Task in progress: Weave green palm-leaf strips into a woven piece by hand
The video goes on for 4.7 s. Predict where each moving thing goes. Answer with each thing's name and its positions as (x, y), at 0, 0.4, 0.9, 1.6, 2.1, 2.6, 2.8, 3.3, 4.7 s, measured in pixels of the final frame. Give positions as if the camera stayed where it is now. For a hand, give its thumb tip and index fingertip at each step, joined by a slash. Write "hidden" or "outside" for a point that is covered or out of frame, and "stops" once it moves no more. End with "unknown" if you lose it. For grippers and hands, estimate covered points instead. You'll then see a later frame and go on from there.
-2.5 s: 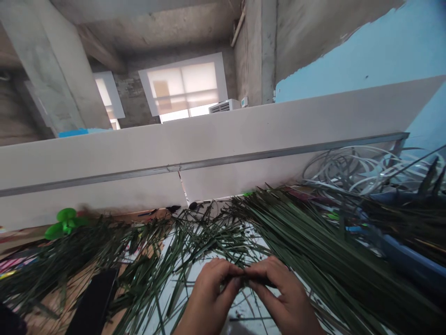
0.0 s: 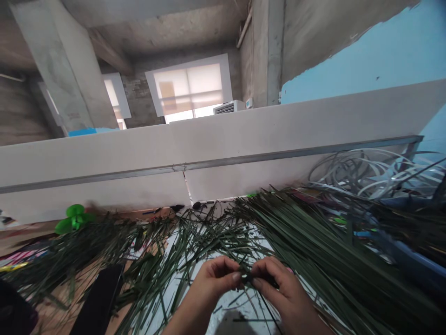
left hand: (246, 277)/(241, 275) (241, 275)/(242, 262) (240, 271)/(243, 276) (246, 276)/(245, 278) (247, 279)/(248, 283) (244, 279)/(247, 283) (244, 282)/(246, 284) (243, 280)/(247, 283) (239, 266)/(252, 289)

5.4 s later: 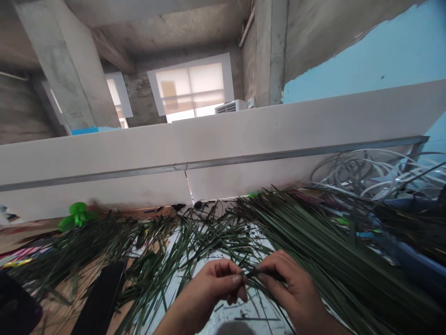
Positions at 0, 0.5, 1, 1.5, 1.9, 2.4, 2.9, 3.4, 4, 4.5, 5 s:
small woven palm-leaf piece: (253, 273) (252, 275) (249, 277) (248, 286) (249, 283) (250, 279) (249, 279) (249, 279) (247, 282) (248, 278) (250, 276)
left hand: (245, 278)/(243, 281) (249, 278)/(249, 281) (254, 283)/(248, 267) (250, 290)/(243, 280) (244, 288)/(242, 276) (250, 284)/(244, 273) (246, 283)/(244, 275) (243, 282)/(245, 273) (243, 282)/(242, 276) (246, 271)/(242, 269) (237, 271)/(242, 266)
right hand: (260, 272)/(261, 283) (255, 275)/(257, 285) (253, 279)/(258, 289) (251, 286)/(255, 295) (252, 283)/(256, 291) (254, 280)/(259, 291) (254, 279)/(257, 289) (253, 277)/(257, 289) (250, 281)/(255, 291) (252, 280)/(256, 289) (251, 278)/(254, 285)

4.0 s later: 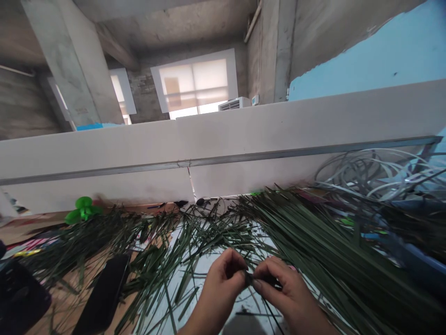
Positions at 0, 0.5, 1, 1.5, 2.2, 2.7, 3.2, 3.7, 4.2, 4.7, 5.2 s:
left hand: (245, 278)/(244, 271) (248, 267)/(245, 265) (240, 266)/(244, 262) (247, 277)/(245, 260) (254, 290)/(247, 279) (252, 283)/(243, 274) (239, 276)/(243, 269) (246, 280)/(244, 272) (250, 273)/(248, 273) (254, 278)/(248, 268) (253, 284)/(249, 275)
right hand: (253, 277)/(257, 287) (254, 276)/(258, 285) (253, 274)/(256, 281) (255, 272)/(258, 278) (253, 289)/(257, 290) (251, 283)/(254, 286) (253, 278)/(257, 282) (256, 273)/(259, 278) (253, 273)/(256, 283) (253, 275)/(259, 286) (252, 282)/(258, 290)

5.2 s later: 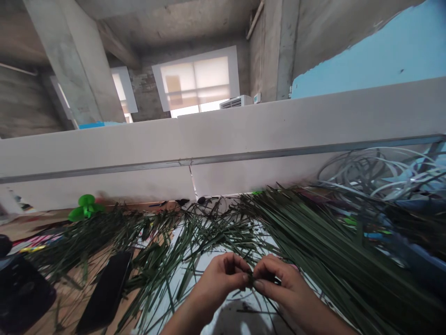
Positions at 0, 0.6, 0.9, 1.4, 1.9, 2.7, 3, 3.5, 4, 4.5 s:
right hand: (253, 280)/(259, 288) (253, 281)/(258, 289) (254, 276)/(259, 286) (255, 278)/(260, 288) (259, 277)/(260, 288) (263, 274)/(261, 287) (264, 276)/(261, 288) (264, 276)/(261, 287) (257, 273)/(261, 284) (256, 274)/(261, 281)

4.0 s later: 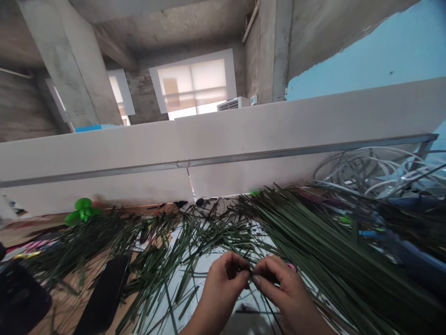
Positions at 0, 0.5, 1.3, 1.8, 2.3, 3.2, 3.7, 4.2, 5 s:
left hand: (249, 276)/(247, 270) (254, 276)/(246, 267) (251, 277)/(244, 271) (253, 270)/(245, 269) (244, 259)/(240, 265) (236, 250)/(240, 272) (249, 273)/(245, 269) (254, 282)/(250, 269) (248, 284)/(246, 273)
right hand: (255, 274)/(258, 284) (253, 274)/(258, 281) (252, 279)/(257, 283) (251, 275)/(258, 282) (253, 276)/(260, 286) (259, 269)/(262, 280) (256, 271)/(260, 281) (253, 281)/(257, 289) (256, 286)/(262, 289)

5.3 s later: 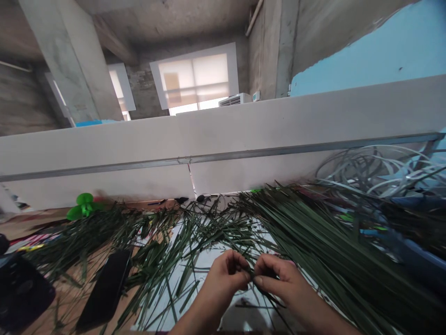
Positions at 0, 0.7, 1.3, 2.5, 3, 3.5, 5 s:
left hand: (249, 277)/(245, 266) (254, 278)/(249, 268) (255, 273)/(249, 265) (259, 274)/(249, 267) (253, 269)/(248, 262) (254, 276)/(249, 269) (253, 276)/(250, 270)
right hand: (257, 279)/(263, 283) (260, 277)/(264, 280) (258, 272)/(265, 281) (258, 269)/(264, 281) (255, 268)/(260, 279) (252, 271)/(258, 281) (261, 274)/(264, 282)

